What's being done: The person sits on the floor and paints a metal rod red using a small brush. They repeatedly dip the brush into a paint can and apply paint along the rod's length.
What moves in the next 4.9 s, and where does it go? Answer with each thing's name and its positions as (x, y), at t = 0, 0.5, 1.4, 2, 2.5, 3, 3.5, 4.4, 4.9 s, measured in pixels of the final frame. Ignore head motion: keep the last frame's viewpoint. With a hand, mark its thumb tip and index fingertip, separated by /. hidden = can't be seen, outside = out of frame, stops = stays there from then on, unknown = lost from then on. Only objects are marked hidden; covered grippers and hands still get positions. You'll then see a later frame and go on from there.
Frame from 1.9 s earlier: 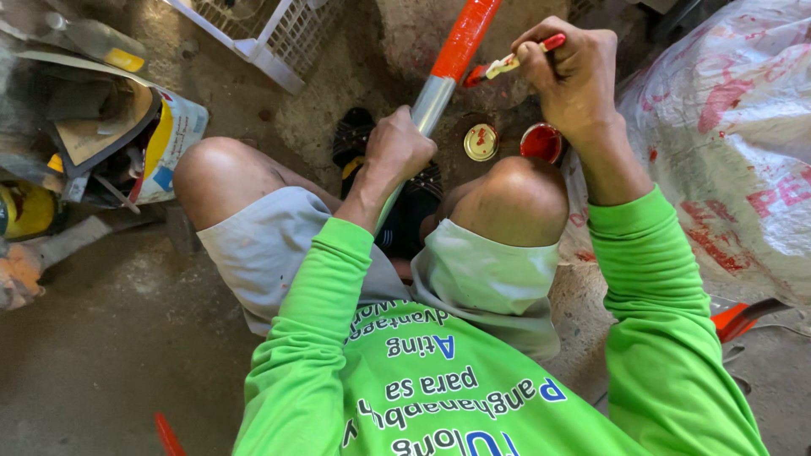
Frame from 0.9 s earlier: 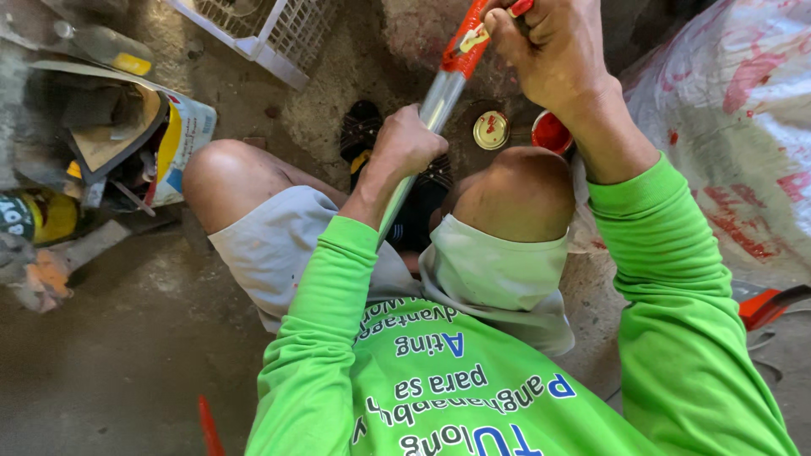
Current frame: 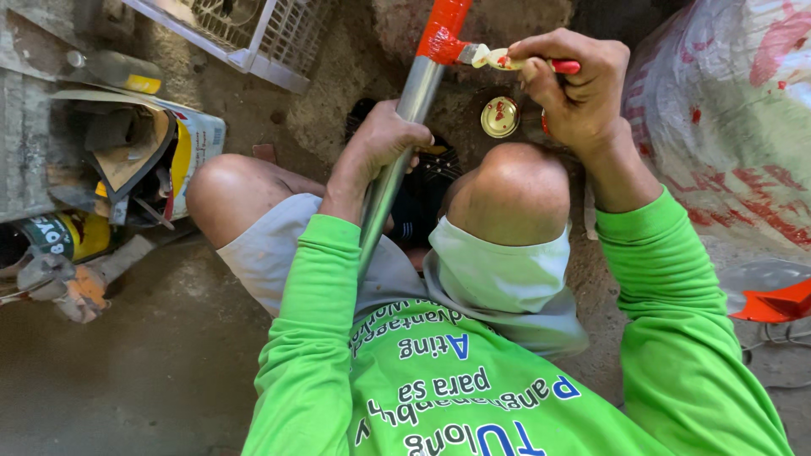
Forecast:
small paintbrush with cream and red handle: (504, 60) (516, 75) (511, 56) (504, 54) (485, 44) (555, 33) (478, 35) (465, 44) (520, 70)
left hand: (429, 138)/(423, 125) (426, 136)/(423, 127) (422, 136)/(423, 125) (430, 140)/(423, 132) (434, 143)/(426, 130) (442, 150)/(415, 117) (418, 139)/(402, 121) stops
right hand: (534, 58)/(520, 57) (547, 75)/(533, 69) (536, 52)/(522, 55) (533, 44)/(517, 48) (509, 29)/(495, 38) (608, 23)/(588, 29) (505, 11)/(493, 25) (480, 26)/(474, 34) (549, 57)/(535, 60)

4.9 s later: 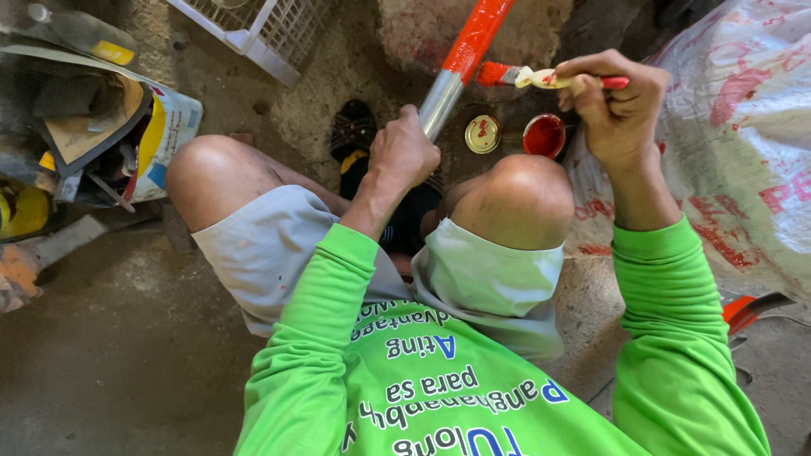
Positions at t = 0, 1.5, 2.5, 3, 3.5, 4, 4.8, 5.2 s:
small paintbrush with cream and red handle: (547, 79) (471, 31) (533, 83) (505, 54) (450, 38) (476, 48) (535, 83) (545, 104)
left hand: (424, 141)/(410, 122) (425, 140)/(412, 122) (432, 148)/(415, 122) (423, 144)/(410, 127) (424, 147)/(414, 128) (425, 146)/(413, 128) (438, 148)/(427, 128) (436, 135)/(403, 99)
right hand: (577, 69)/(562, 71) (488, 4)/(488, 27) (560, 79)/(546, 78) (527, 35)/(513, 46) (453, 4)/(477, 25) (496, 31)/(491, 36) (562, 82)/(552, 78) (572, 103)/(560, 97)

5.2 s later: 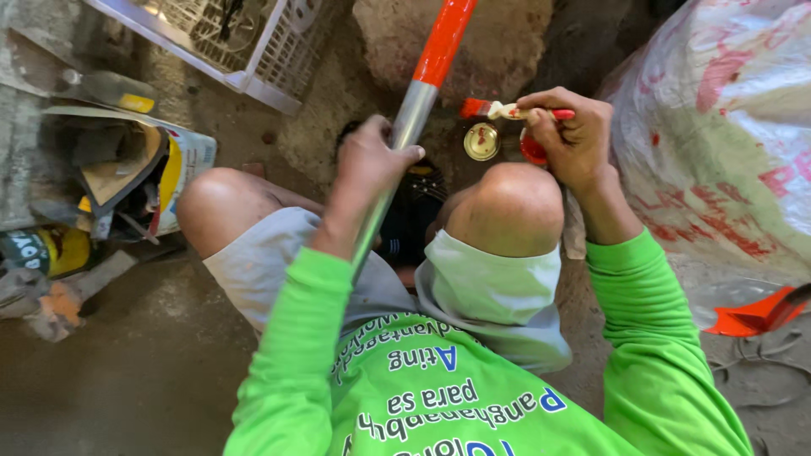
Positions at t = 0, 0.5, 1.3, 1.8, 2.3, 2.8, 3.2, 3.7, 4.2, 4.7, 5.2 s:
metal rod with red-painted end: (408, 124) (405, 121) (410, 127) (413, 133) (418, 132) (418, 131) (416, 132) (416, 131) (415, 132) (417, 129) (425, 131)
small paintbrush with cream and red handle: (513, 111) (512, 91) (496, 85) (476, 69) (439, 54) (488, 80) (521, 105) (501, 83) (488, 55) (531, 73) (508, 30)
left hand: (419, 152)/(385, 122) (416, 159)/(395, 131) (422, 170)/(416, 143) (425, 173)/(418, 151) (426, 174)/(419, 152) (426, 174)/(422, 155) (422, 171)/(424, 156) (425, 170)/(423, 156) (425, 174)/(419, 157) (425, 176)/(420, 159) (430, 172)/(415, 145)
right hand: (539, 108)/(527, 103) (536, 84)/(525, 87) (521, 74)/(507, 79) (492, 53)/(483, 64) (452, 32)/(456, 46) (513, 73)/(501, 75) (548, 102)/(533, 98) (528, 74)/(513, 74) (513, 46)/(497, 48) (558, 62)/(542, 63) (536, 11)/(516, 25)

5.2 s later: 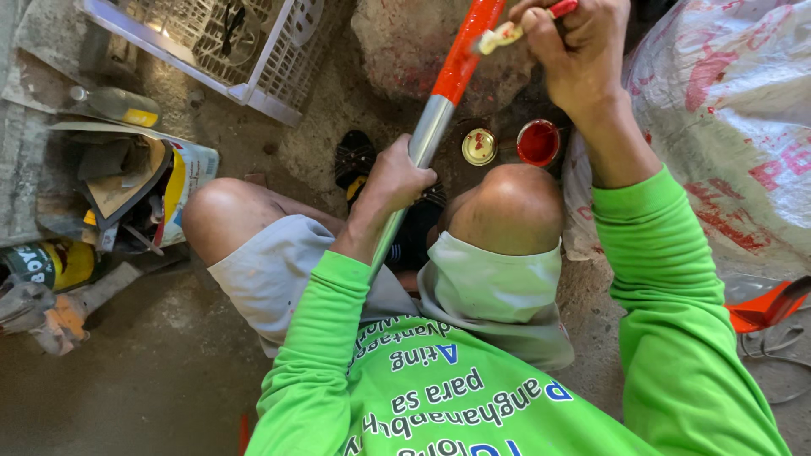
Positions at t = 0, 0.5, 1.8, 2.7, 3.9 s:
small paintbrush with cream and red handle: (511, 32) (536, 52) (479, 65) (517, 72) (510, 69)
left hand: (432, 172)/(418, 146) (427, 169)/(407, 144) (422, 167)/(401, 148) (428, 167)/(416, 147) (419, 168)/(406, 148)
right hand: (538, 13)/(519, 27) (571, 31)/(554, 39) (496, 45)/(488, 58) (542, 54)/(528, 58) (534, 53)/(519, 59)

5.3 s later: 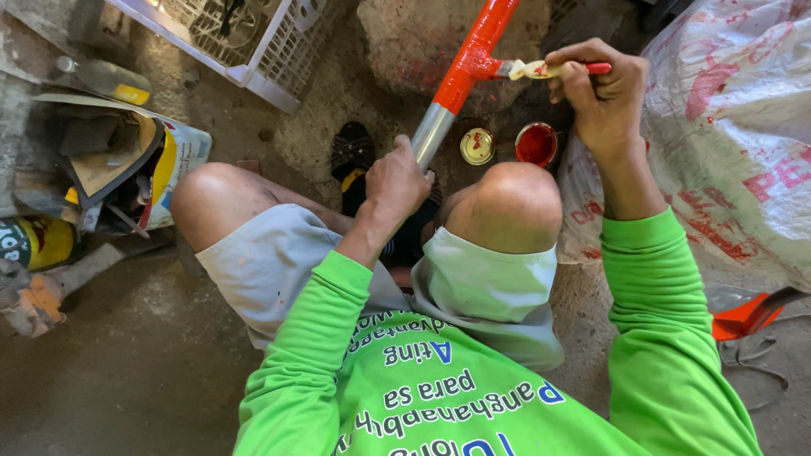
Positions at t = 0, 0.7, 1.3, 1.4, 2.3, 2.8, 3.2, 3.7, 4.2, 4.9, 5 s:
small paintbrush with cream and red handle: (541, 70) (539, 59) (518, 30) (511, 25) (545, 50) (498, 2) (545, 25) (538, 15) outside (579, 15) (569, 11)
left hand: (430, 173)/(403, 151) (435, 183)/(422, 155) (421, 177)/(404, 156) (418, 175)/(403, 156) (421, 174)/(400, 150) (421, 176)/(400, 153) (421, 177)/(401, 148) (423, 179)/(414, 149) (423, 185)/(423, 171) (409, 173)/(421, 164) (409, 174)/(420, 165)
right hand: (570, 58)/(552, 60) (571, 47)/(553, 51) (549, 12)/(532, 29) (537, 5)/(529, 31) (571, 37)/(556, 38) outside/(524, 6) (575, 15)/(556, 19) (565, 3)/(551, 5) outside/(552, 9) (610, 8)/(591, 7) outside

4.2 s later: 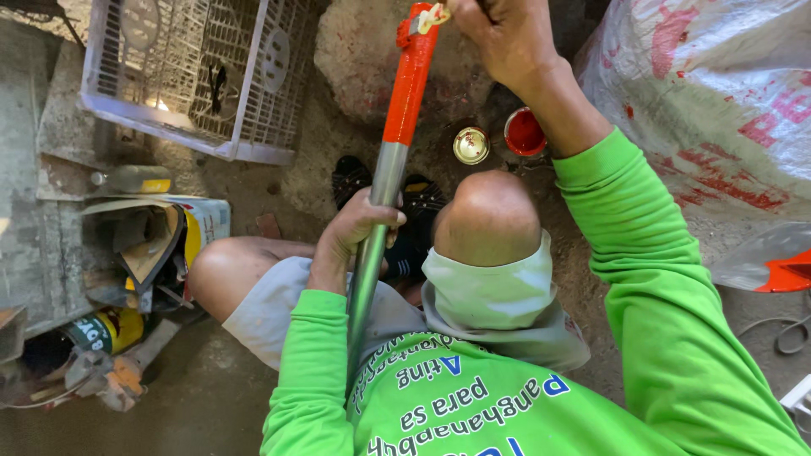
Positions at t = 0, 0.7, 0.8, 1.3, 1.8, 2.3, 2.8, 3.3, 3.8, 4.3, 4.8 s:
small paintbrush with cream and red handle: (438, 14) (494, 21) (484, 19) (460, 3) outside (474, 6) (501, 18) outside outside (463, 0) (489, 22)
left hand: (401, 218)/(400, 202) (383, 211)/(395, 197) (382, 212)/(395, 198) (389, 215)/(398, 202) (403, 218)/(399, 203) (399, 219)/(398, 204) (399, 220)/(398, 204) (402, 209)/(387, 187) (396, 205)/(373, 189) (396, 206)/(373, 188) (408, 207)/(381, 183)
right hand: (459, 0)/(463, 27) (522, 5)/(503, 9) outside/(494, 3) outside/(475, 2) outside/(457, 2) outside/(486, 4) outside/(510, 2) outside outside outside outside/(497, 6)

